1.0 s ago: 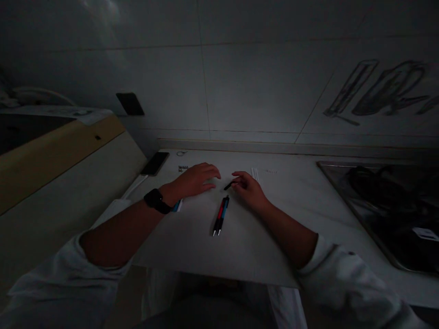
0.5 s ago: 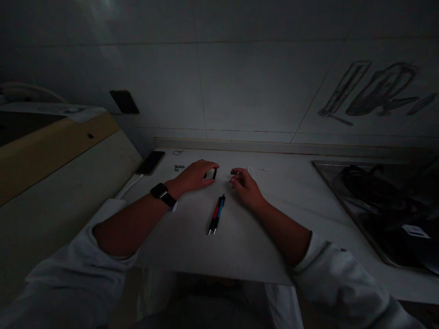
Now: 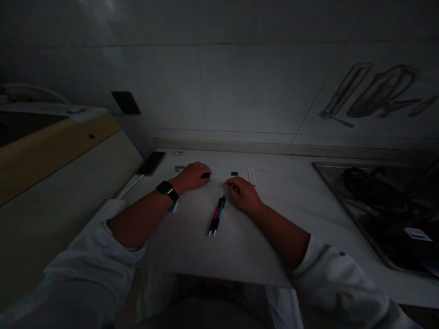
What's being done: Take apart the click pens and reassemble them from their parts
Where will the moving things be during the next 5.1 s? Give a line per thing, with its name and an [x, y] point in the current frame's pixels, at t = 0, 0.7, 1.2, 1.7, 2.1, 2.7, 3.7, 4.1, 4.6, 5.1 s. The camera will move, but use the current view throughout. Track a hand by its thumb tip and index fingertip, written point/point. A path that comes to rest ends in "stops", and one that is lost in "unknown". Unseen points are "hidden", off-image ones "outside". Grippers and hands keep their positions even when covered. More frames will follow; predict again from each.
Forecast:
blue click pen barrel: [221, 210] [221, 210] [221, 210] [221, 210] [221, 210] [221, 210] [221, 210] [223, 211] [228, 182] [226, 180]
black pen grip section: [217, 226] [217, 226] [217, 226] [217, 226] [217, 226] [217, 226] [217, 226] [215, 224] [239, 180] [214, 179]
left hand: [208, 180]/[212, 175] [203, 169]/[209, 163] [210, 178]/[215, 177] [214, 183]/[218, 179] [215, 184]/[218, 180] [217, 184]/[220, 180] [214, 182]/[216, 173] [215, 183]/[218, 176] [218, 182]/[219, 179] [217, 183]/[218, 180]
right hand: [229, 187]/[225, 185] [224, 190]/[219, 190] [228, 187]/[224, 187] [282, 163]/[277, 160] [284, 172]/[280, 162] [279, 171]/[275, 164] [233, 197]/[225, 195] [235, 204]/[227, 205] [242, 182]/[242, 180] [238, 180]/[237, 180]

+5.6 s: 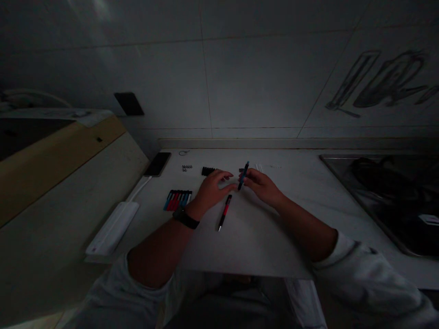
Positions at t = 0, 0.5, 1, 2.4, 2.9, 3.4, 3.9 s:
blue click pen barrel: [244, 174] [234, 176] [232, 173] [232, 174] [232, 174] [233, 176] [224, 176]
black pen grip section: [240, 186] [247, 178] [247, 174] [246, 175] [249, 176] [251, 179] [259, 178]
left hand: [235, 186]/[234, 178] [226, 176]/[226, 174] [223, 174]/[223, 173] [223, 174]/[222, 173] [223, 174]/[223, 173] [225, 175]/[224, 172] [219, 173]/[216, 171]
right hand: [242, 181]/[239, 180] [247, 175]/[247, 183] [246, 175]/[247, 173] [245, 176]/[246, 178] [244, 180]/[246, 177] [244, 179]/[244, 180] [253, 180]/[251, 180]

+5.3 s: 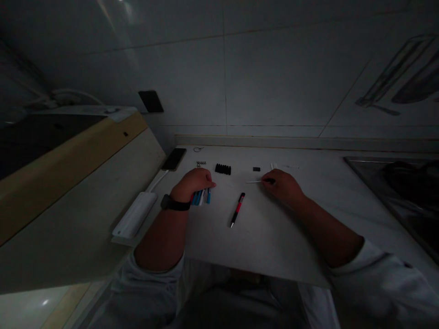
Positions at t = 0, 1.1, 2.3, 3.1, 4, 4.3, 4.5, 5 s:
black pen grip section: [269, 181] [251, 184] [246, 180] [244, 176] [244, 176] [248, 179] [245, 173] [238, 167]
white ink refill: [254, 182] [262, 172] [264, 171] [278, 172] stops
left hand: [214, 186]/[210, 185] [253, 189]/[250, 183] [249, 184]/[245, 181] [246, 180]/[242, 177] [247, 181]/[243, 177] [250, 184]/[246, 179] [247, 179]/[244, 176] [241, 172]/[238, 171]
right hand: [264, 182]/[262, 182] [256, 177]/[257, 179] [261, 172]/[260, 173] [282, 173]/[281, 171] [262, 175]/[260, 172] [253, 182]/[253, 181] [259, 172]/[258, 173] [265, 162]/[263, 164]

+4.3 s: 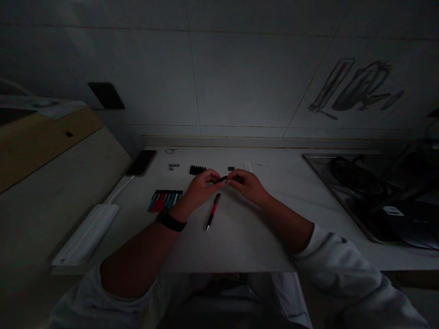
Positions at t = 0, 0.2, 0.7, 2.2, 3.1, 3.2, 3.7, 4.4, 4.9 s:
black pen grip section: [222, 179] [219, 174] [212, 168] [210, 165] [202, 161] [203, 161] [206, 162] [208, 165] [210, 166]
left hand: [224, 184]/[220, 179] [221, 180]/[218, 177] [215, 173]/[212, 172] [213, 171]/[210, 170] [206, 165]/[204, 165] [207, 166]/[205, 165] [210, 168]/[207, 168] [212, 171]/[209, 170] [213, 171]/[211, 171]
right hand: [227, 182]/[227, 181] [232, 172]/[232, 173] [239, 162]/[237, 163] [239, 167]/[237, 166] [218, 175]/[216, 175] [229, 166]/[226, 166] [278, 159]/[277, 158] [274, 165]/[273, 165] [275, 167]/[273, 165]

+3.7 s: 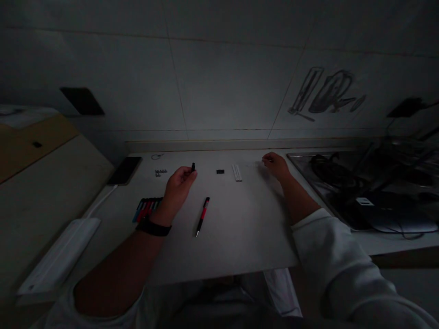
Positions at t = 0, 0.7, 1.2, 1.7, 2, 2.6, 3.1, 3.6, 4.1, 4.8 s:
black pen grip section: [193, 167] [195, 169] [197, 170] [197, 171] [205, 182] [215, 184] [214, 184] [213, 183] [217, 200] [217, 200]
silver pen tip: hidden hidden hidden hidden hidden [207, 185] [206, 184] [205, 183] [205, 184] [171, 169]
left hand: [197, 173]/[194, 172] [200, 175]/[197, 174] [200, 176]/[198, 175] [199, 177]/[198, 176] [206, 185]/[204, 183] [210, 190]/[209, 185] [207, 185]/[208, 185] [206, 184]/[206, 184] [207, 184]/[205, 183] [174, 169]/[175, 168]
right hand: [264, 160]/[263, 159] [261, 166]/[260, 166] [262, 168]/[260, 166] [264, 168]/[263, 166] [245, 165]/[242, 165] [220, 181]/[221, 188] [219, 181]/[220, 188] [215, 186]/[216, 182] [215, 184]/[217, 190] [238, 202]/[226, 204]

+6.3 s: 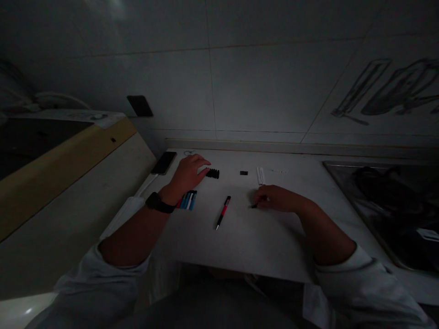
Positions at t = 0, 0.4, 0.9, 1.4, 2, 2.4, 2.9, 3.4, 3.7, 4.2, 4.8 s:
red click pen: [224, 211] [224, 211] [224, 211] [224, 211] [226, 208] [245, 181] [237, 184] [236, 183] [236, 184] stops
black pen grip section: [255, 206] [244, 188] [241, 187] [220, 173] stops
left hand: [208, 170]/[211, 166] [241, 197]/[246, 181] [238, 195]/[243, 181] [219, 179]/[222, 170] [219, 179]/[221, 169] [236, 185]/[237, 181] [230, 187]/[231, 185] stops
right hand: [258, 206]/[257, 206] [245, 186]/[246, 188] [242, 187]/[244, 189] [240, 197]/[236, 193] [229, 205]/[226, 205] [241, 185]/[243, 184] [249, 178]/[249, 181] [245, 185]/[248, 180] [245, 188]/[246, 182] [246, 187]/[246, 189] [245, 190]/[244, 190]

